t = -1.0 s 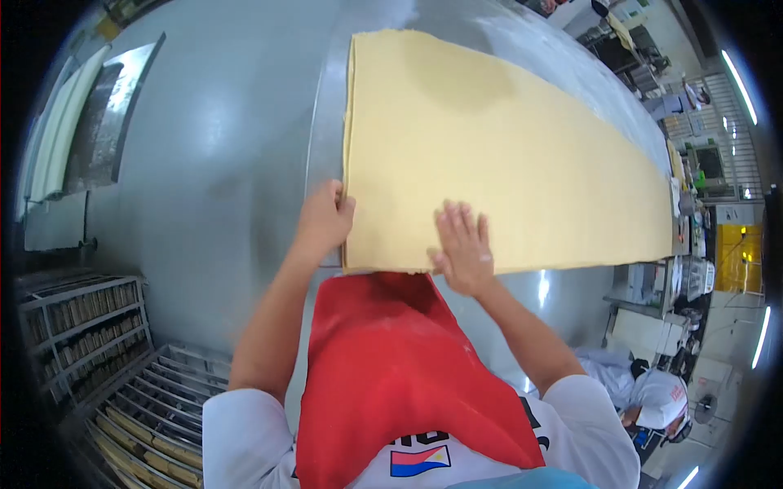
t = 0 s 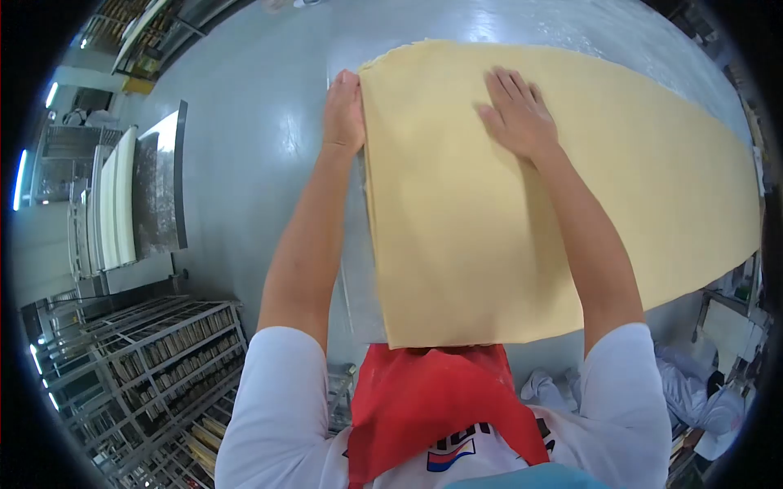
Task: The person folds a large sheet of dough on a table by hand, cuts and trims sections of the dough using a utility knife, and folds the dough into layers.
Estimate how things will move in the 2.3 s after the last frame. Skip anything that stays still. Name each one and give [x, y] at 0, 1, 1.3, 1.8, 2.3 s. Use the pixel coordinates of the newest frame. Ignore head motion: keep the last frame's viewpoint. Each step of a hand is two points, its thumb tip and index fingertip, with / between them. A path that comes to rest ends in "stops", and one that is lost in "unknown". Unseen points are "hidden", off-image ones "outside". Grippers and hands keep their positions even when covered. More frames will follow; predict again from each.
large yellow dough sheet: [526, 189] [559, 196] stops
left hand: [350, 78]/[359, 75] [353, 88]/[361, 109] [374, 130]/[369, 130] [383, 205]/[370, 195] [384, 269]/[374, 253]
right hand: [488, 107]/[497, 74] [519, 291]/[545, 257] [518, 297]/[541, 259] [523, 307]/[538, 269] [535, 314]/[547, 274]

